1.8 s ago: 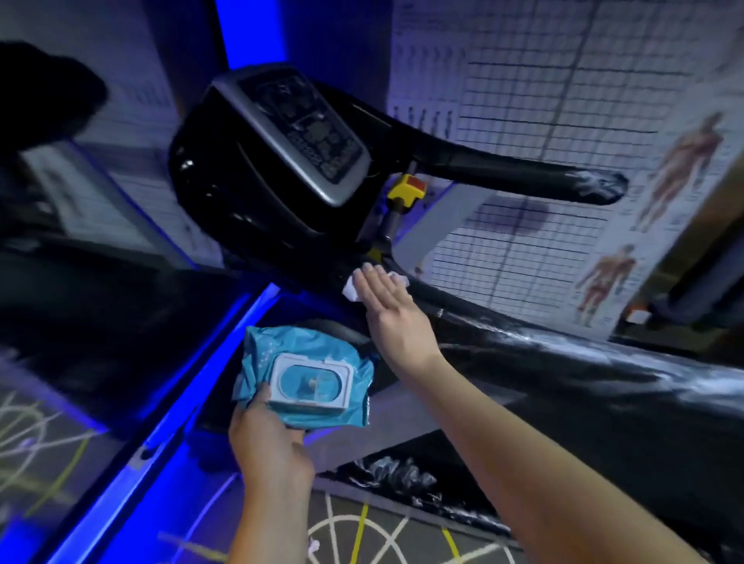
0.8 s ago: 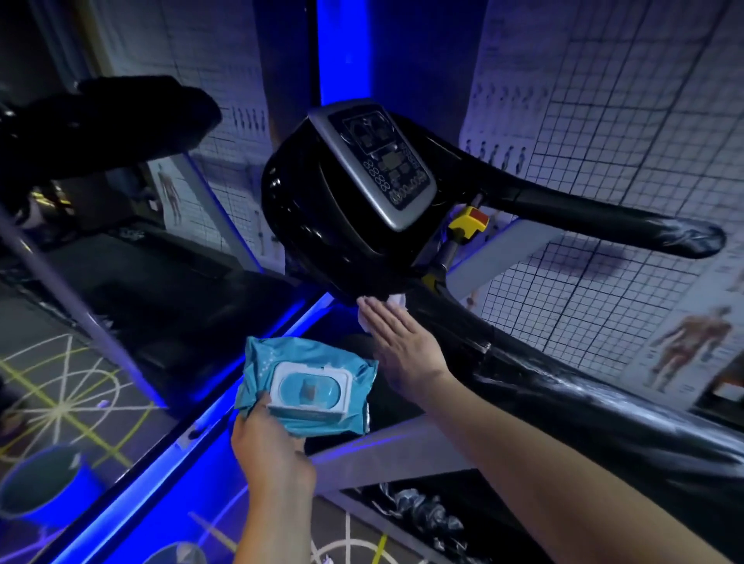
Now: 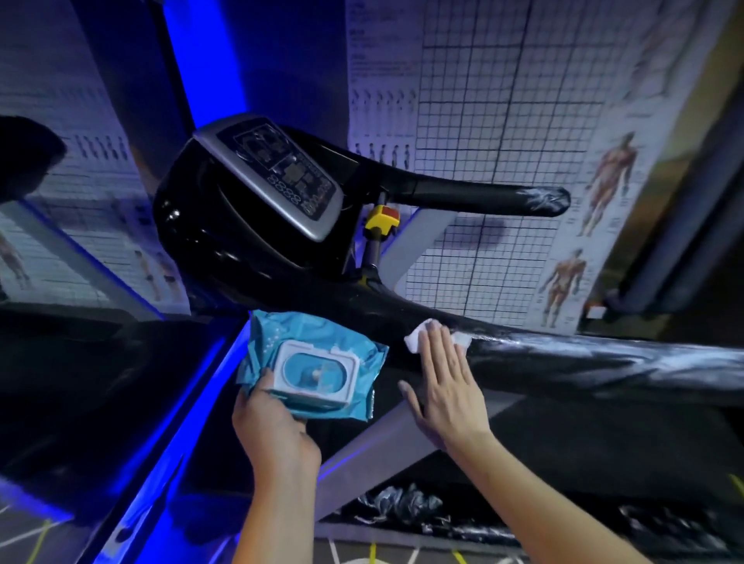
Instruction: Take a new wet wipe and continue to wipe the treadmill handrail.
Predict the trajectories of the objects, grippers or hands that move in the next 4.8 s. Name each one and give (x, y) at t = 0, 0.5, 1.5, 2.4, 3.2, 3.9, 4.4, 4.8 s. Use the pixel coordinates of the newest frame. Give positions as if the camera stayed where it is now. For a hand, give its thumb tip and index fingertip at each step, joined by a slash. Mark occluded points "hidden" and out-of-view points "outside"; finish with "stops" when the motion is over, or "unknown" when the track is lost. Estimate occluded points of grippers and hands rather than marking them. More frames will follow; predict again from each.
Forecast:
teal wet wipe pack: (313, 366) (340, 371) (362, 366) (380, 355) (413, 361) (452, 262) stops
white wet wipe: (435, 337) (453, 340) (465, 329) (496, 322) (495, 326) (519, 332) (526, 334) (578, 336)
left hand: (278, 366)/(267, 347) (307, 369)/(297, 352) (333, 361)/(322, 345) (349, 348)/(335, 329) (375, 349)/(362, 334) (424, 252)/(419, 250) (419, 255)/(413, 249) (422, 253)/(421, 251)
right hand: (406, 381)/(432, 334) (418, 384)/(447, 341) (444, 379)/(454, 335) (454, 342)/(469, 310) (465, 372)/(479, 327) (493, 362)/(488, 324) (513, 369)/(516, 328) (576, 361)/(564, 346)

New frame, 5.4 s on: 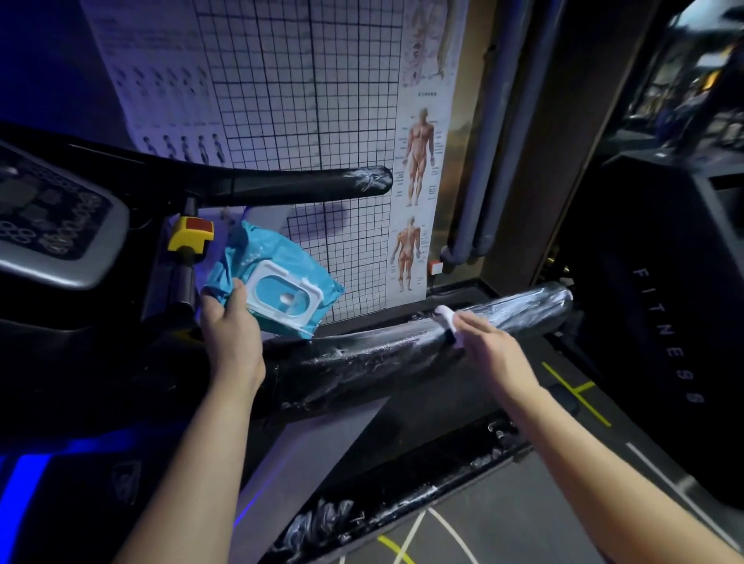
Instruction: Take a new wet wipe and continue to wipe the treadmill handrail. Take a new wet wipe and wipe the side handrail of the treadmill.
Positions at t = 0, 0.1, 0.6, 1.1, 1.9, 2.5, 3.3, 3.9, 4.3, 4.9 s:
teal wet wipe pack: (276, 283) (277, 281) (276, 283) (349, 265) (391, 359) (429, 444) outside outside (400, 503) (426, 500)
white wet wipe: (449, 322) (459, 318) (445, 321) (455, 321) (460, 328) (477, 381) outside outside stops
left hand: (233, 281)/(228, 275) (233, 280)/(228, 273) (238, 282)/(232, 274) (316, 266)/(301, 257) unknown
right hand: (469, 352)/(449, 324) (478, 345)/(462, 331) (474, 349)/(453, 317) (477, 360)/(451, 323) (530, 346)/(501, 326) (525, 382)/(537, 382) outside outside (460, 415)/(443, 455) (464, 459)/(455, 478)

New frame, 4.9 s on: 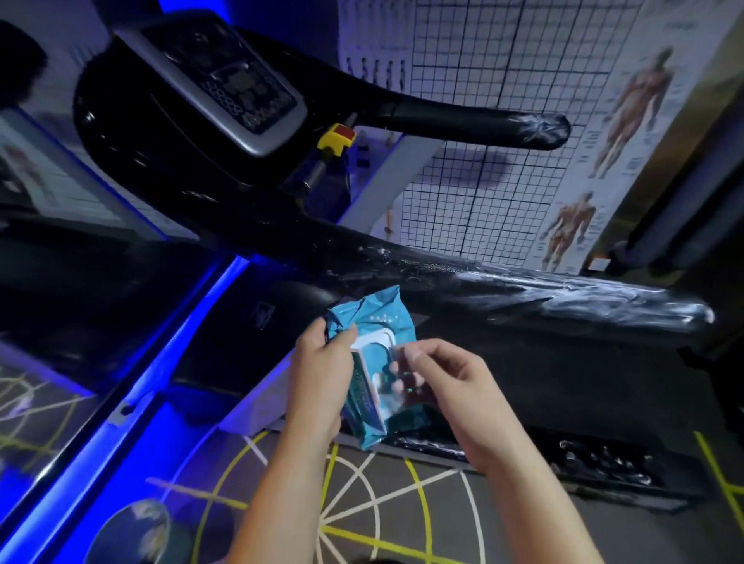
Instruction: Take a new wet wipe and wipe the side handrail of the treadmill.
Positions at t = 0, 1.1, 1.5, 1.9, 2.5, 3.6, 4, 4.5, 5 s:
teal wet wipe pack: (372, 364) (365, 348) (353, 352) (368, 354) (339, 358) (197, 300) (181, 262) (198, 207) (318, 161)
white wet wipe: hidden hidden (397, 369) (415, 370) (464, 342) (331, 259) (295, 251) (386, 251) (438, 271)
left hand: (353, 328)/(364, 315) (341, 331)/(350, 327) (330, 326)/(331, 312) (342, 331)/(350, 323) (306, 341)/(306, 325) (153, 296)/(149, 285) (135, 257)/(130, 244) (155, 200)/(145, 180) (287, 149)/(286, 136)
right hand: (408, 347)/(395, 357) (378, 388)/(385, 384) (426, 370)/(428, 382) (439, 332)/(430, 352) (492, 317)/(462, 325) (310, 296)/(332, 260) (279, 288)/(302, 261) (333, 274)/(380, 267) (395, 291)/(435, 276)

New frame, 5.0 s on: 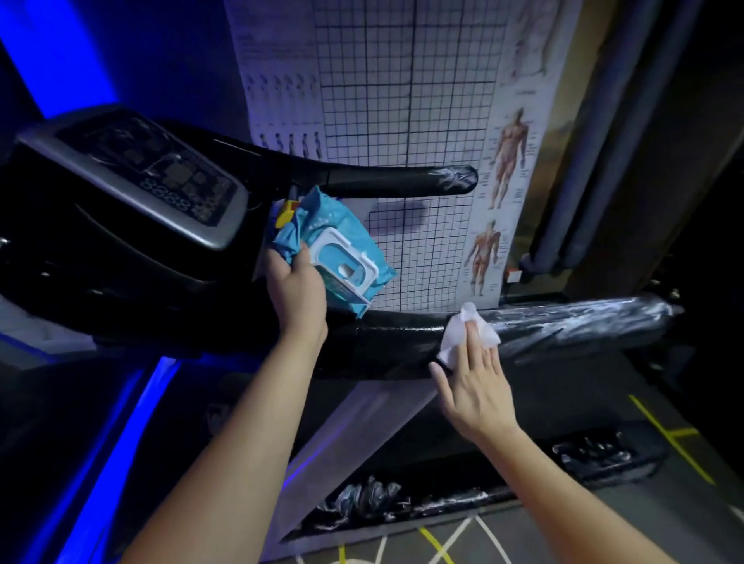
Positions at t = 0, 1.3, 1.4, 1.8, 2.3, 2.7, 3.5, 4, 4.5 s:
teal wet wipe pack: (334, 252) (353, 253) (354, 254) (353, 252) (352, 255) (355, 256) (359, 258) (371, 258) (465, 258)
white wet wipe: (467, 333) (449, 325) (449, 328) (420, 324) (403, 323) (507, 322) (518, 317) (519, 318) (577, 307)
left hand: (298, 247)/(293, 234) (317, 253)/(310, 245) (318, 254)/(310, 245) (318, 253)/(308, 244) (317, 254)/(306, 245) (320, 252)/(311, 242) (325, 254)/(316, 244) (338, 252)/(326, 246) (433, 255)/(420, 246)
right hand: (434, 365)/(461, 337) (435, 326)/(435, 318) (448, 333)/(440, 318) (416, 334)/(416, 335) (396, 320)/(392, 309) (497, 329)/(498, 312) (504, 327)/(505, 309) (498, 321)/(494, 326) (582, 319)/(582, 303)

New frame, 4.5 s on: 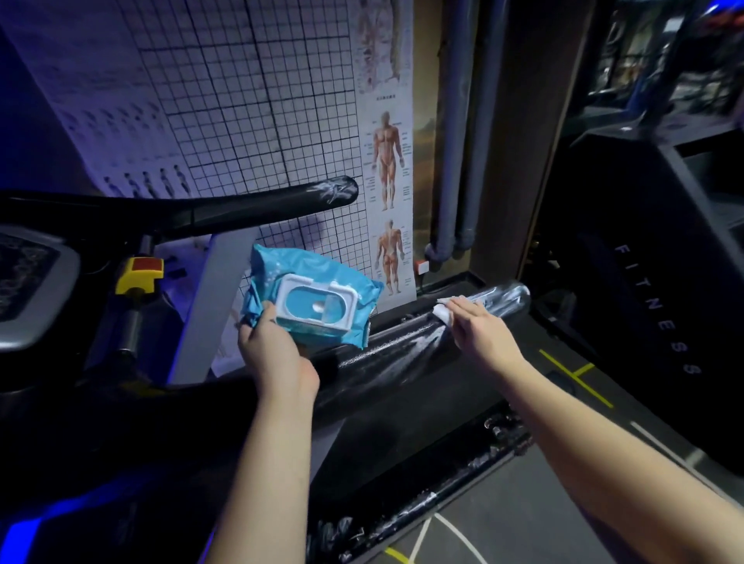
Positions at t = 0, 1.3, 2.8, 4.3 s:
teal wet wipe pack: (314, 297) (425, 329) (406, 390) (437, 361)
white wet wipe: (446, 310) (523, 296) (508, 328) (496, 346)
left hand: (274, 304)/(262, 294) (412, 337)/(387, 327) (392, 406)/(362, 394) (419, 375)/(395, 368)
right hand: (453, 321)/(450, 305) (531, 293)/(523, 283) (512, 323)/(509, 321) (503, 339)/(497, 333)

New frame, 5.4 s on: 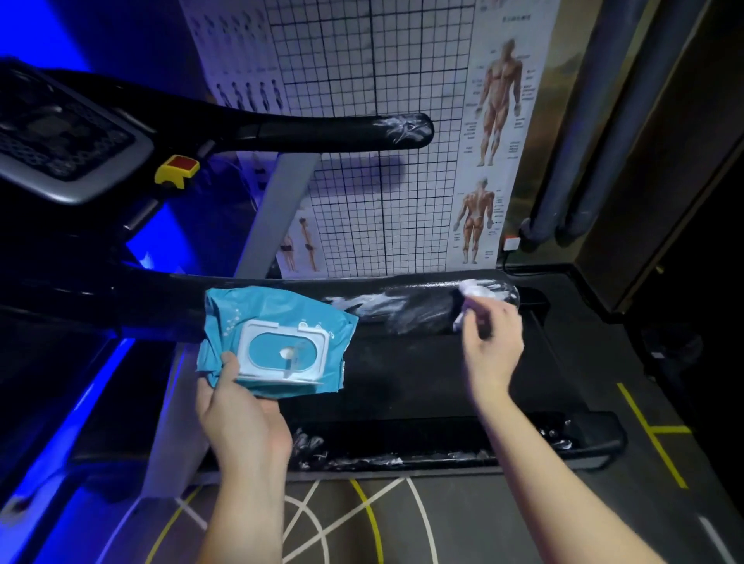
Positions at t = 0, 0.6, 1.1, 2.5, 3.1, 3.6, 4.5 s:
teal wet wipe pack: (278, 343) (233, 351) (211, 368) (133, 348) (103, 362) (78, 357) (138, 327)
white wet wipe: (478, 297) (355, 317) (311, 325) (321, 318) (336, 304) (278, 323) (354, 306)
left hand: (237, 350)/(221, 334) (189, 363)/(174, 351) (168, 382)/(153, 371) (83, 360)/(79, 342) (59, 363)/(53, 339) (20, 360)/(22, 338) (84, 319)/(77, 299)
right hand: (470, 316)/(465, 304) (363, 349)/(355, 331) (319, 355)/(308, 340) (321, 332)/(316, 322) (336, 300)/(340, 299) (287, 323)/(284, 320) (359, 310)/(354, 309)

